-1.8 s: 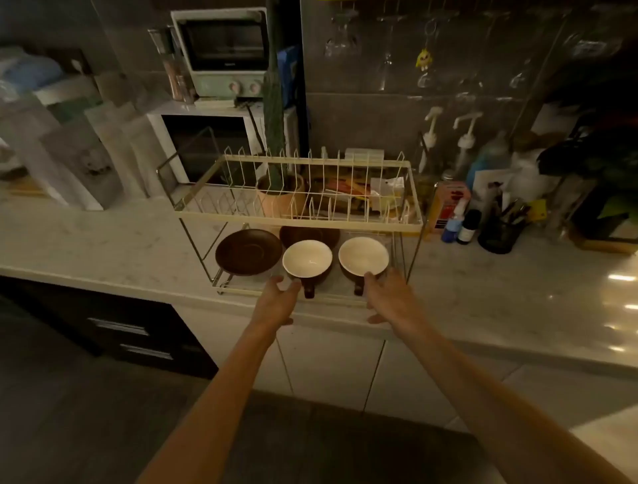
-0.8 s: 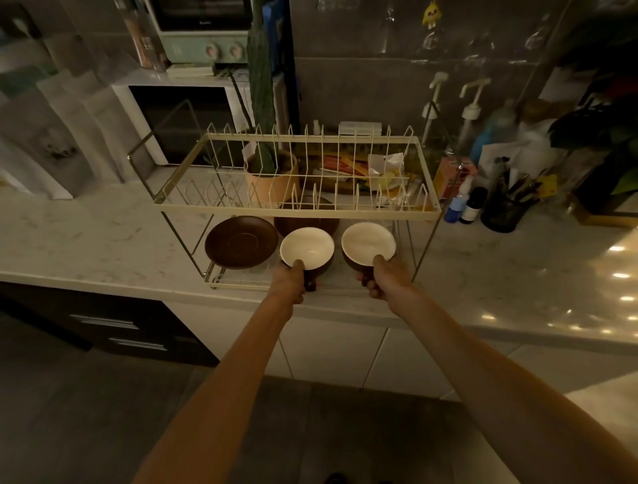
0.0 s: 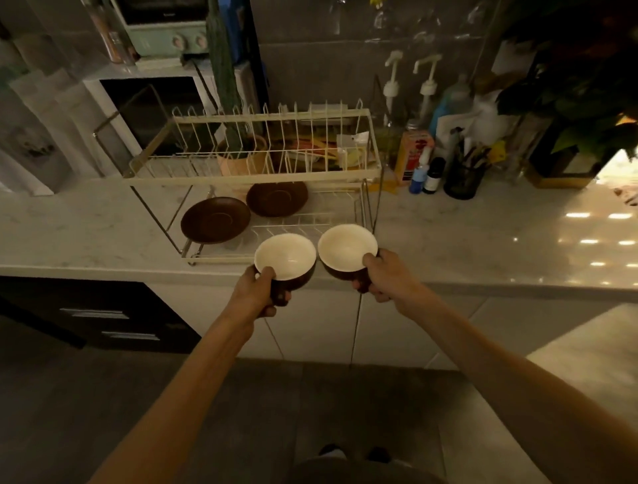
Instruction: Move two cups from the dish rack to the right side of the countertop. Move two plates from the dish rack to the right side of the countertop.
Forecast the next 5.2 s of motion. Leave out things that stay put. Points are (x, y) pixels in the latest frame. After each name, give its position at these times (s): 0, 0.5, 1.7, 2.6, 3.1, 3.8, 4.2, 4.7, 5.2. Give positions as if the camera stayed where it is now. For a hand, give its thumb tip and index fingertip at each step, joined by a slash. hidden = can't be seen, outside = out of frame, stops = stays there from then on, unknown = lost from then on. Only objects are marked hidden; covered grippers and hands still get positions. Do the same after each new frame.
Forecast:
brown cup with white interior: (286, 260) (382, 272) (505, 207) (509, 205) stops
brown cup with white interior: (347, 251) (441, 261) (558, 216) stops
left hand: (272, 272)/(271, 263) (366, 282)/(364, 272) (498, 213)/(489, 210) (506, 211)/(496, 208) (510, 202)/(495, 211) (466, 259)/(459, 240) (327, 287)/(320, 264) (274, 213)/(259, 206) (264, 198)/(258, 205)
right hand: (368, 259)/(362, 257) (468, 275)/(457, 272) (586, 218)/(574, 222) (581, 216)/(573, 217) (578, 213)/(571, 226) (466, 237)/(462, 215) (366, 275)/(359, 254) (295, 226)/(300, 206) (301, 199)/(303, 202)

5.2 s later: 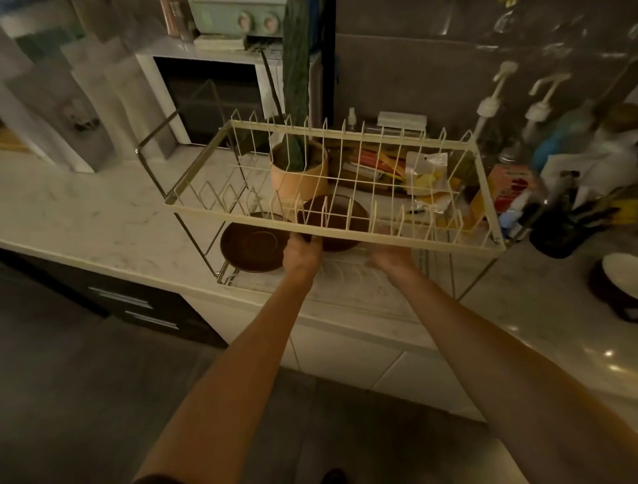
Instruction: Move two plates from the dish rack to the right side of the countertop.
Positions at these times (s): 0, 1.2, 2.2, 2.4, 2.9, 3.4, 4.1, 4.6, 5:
dark brown saucer plate: (333, 223) (339, 251) (417, 371) (459, 375) (510, 320) (495, 296) (482, 281) stops
left hand: (320, 229)/(309, 232) (308, 262)/(303, 254) (397, 407)/(386, 396) (441, 406)/(435, 400) (489, 331)/(480, 322) (477, 304)/(463, 292) (458, 287)/(448, 277) (478, 294)/(461, 280) (484, 366)/(471, 344)
right hand: (362, 235)/(362, 237) (375, 268)/(374, 255) (478, 399)/(481, 393) (522, 404)/(526, 396) (566, 353)/(570, 343) (541, 320)/(542, 310) (522, 302)/(523, 295) (529, 303)/(523, 302) (494, 343)/(495, 334)

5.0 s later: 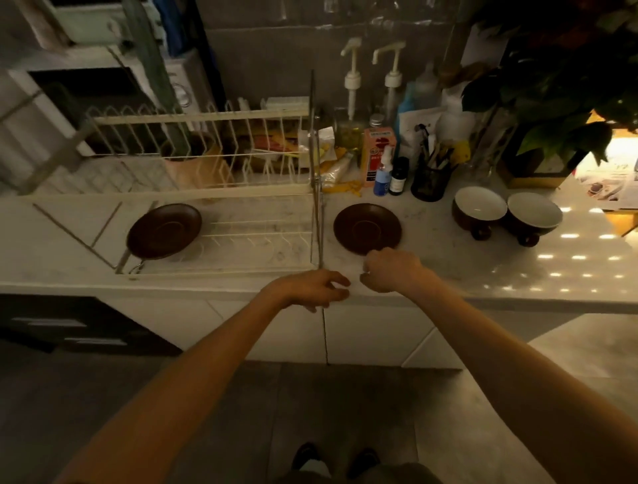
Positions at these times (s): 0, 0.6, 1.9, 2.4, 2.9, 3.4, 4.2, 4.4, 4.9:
dark brown saucer plate: (164, 231) (164, 231) (169, 233) (189, 244) (228, 289) (319, 316) (439, 270) (441, 264) (442, 259)
left hand: (349, 292)/(347, 280) (150, 282)/(151, 280) (135, 245)/(140, 245) (152, 256)/(149, 249) (194, 307)/(189, 291) (283, 331)/(278, 309) (416, 271)/(402, 257) (416, 263)/(404, 251) (411, 261)/(401, 249)
right hand: (362, 274)/(369, 268) (206, 273)/(214, 271) (204, 225)/(201, 222) (231, 236)/(224, 236) (269, 279)/(252, 279) (360, 310)/(350, 304) (478, 281)/(477, 268) (475, 275)/(474, 264) (479, 267)/(472, 257)

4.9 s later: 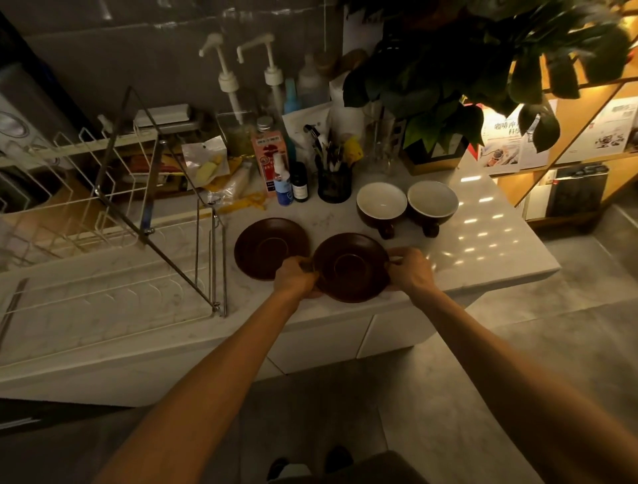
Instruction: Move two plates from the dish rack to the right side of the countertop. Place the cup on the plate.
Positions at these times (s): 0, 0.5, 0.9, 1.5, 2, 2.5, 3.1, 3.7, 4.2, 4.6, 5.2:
brown cup with white interior: (381, 206) (381, 206) (381, 206) (381, 206) (377, 201) (311, 203) (272, 233) (269, 237) stops
left hand: (320, 276)/(310, 264) (314, 252)/(311, 255) (334, 216)/(336, 209) (365, 202)/(351, 197) (360, 201)/(352, 195) (291, 205)/(289, 200) (249, 241)/(245, 231) (248, 247)/(242, 238) (297, 207)/(292, 199) (390, 205)/(387, 205) (413, 196)/(409, 199)
right hand: (389, 268)/(382, 257) (400, 254)/(392, 256) (406, 218)/(402, 221) (398, 205)/(408, 192) (391, 203)/(402, 196) (330, 205)/(329, 202) (284, 234)/(287, 230) (286, 241)/(288, 230) (317, 220)/(321, 220) (417, 204)/(420, 202) (448, 197)/(456, 195)

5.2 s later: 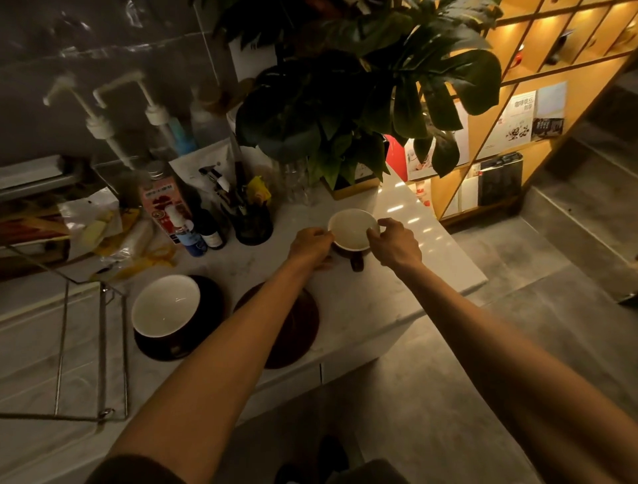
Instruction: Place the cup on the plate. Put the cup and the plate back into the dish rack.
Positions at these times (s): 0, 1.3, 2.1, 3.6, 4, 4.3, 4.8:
brown cup with white interior: (353, 234) (279, 286) (272, 316) (274, 311) (276, 319) (267, 346) (199, 416)
dark brown saucer plate: (280, 325) (280, 325) (280, 325) (279, 328) (281, 336) (274, 364) (214, 431)
left hand: (332, 231)/(330, 232) (256, 294)/(254, 279) (247, 331)/(241, 313) (243, 319)/(229, 323) (245, 330)/(238, 334) (233, 362)/(234, 363) (153, 452)/(165, 448)
right hand: (367, 228)/(377, 222) (305, 285)/(301, 289) (297, 318)/(297, 312) (290, 313)/(299, 301) (292, 323)/(297, 309) (286, 353)/(290, 334) (218, 419)/(222, 395)

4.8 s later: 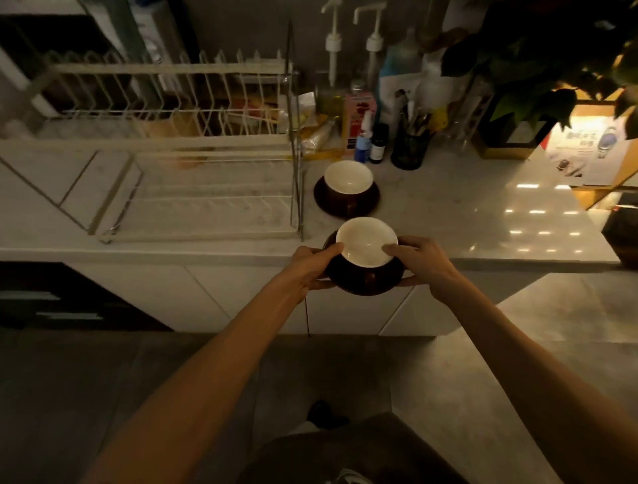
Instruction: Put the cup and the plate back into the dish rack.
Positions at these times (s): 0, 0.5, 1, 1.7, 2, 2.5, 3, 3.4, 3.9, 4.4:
brown cup with white interior: (366, 247) (276, 257) (165, 209) (150, 175) stops
dark brown saucer plate: (365, 266) (280, 279) (172, 231) (156, 195) (152, 193) stops
left hand: (344, 247)/(336, 258) (247, 266)/(246, 276) (123, 211)/(131, 221) (118, 173)/(130, 183) (115, 170)/(125, 178) (108, 169)/(117, 180) (145, 197)/(137, 198) (252, 243)/(241, 230) (358, 219)/(345, 213) (335, 183)/(318, 191)
right hand: (387, 247)/(385, 240) (293, 253)/(296, 244) (174, 204)/(188, 198) (154, 166)/(151, 169) (138, 155)/(162, 175) (148, 157)/(150, 166) (172, 194)/(186, 191) (250, 249)/(258, 231) (368, 228)/(373, 224) (381, 175)/(389, 188)

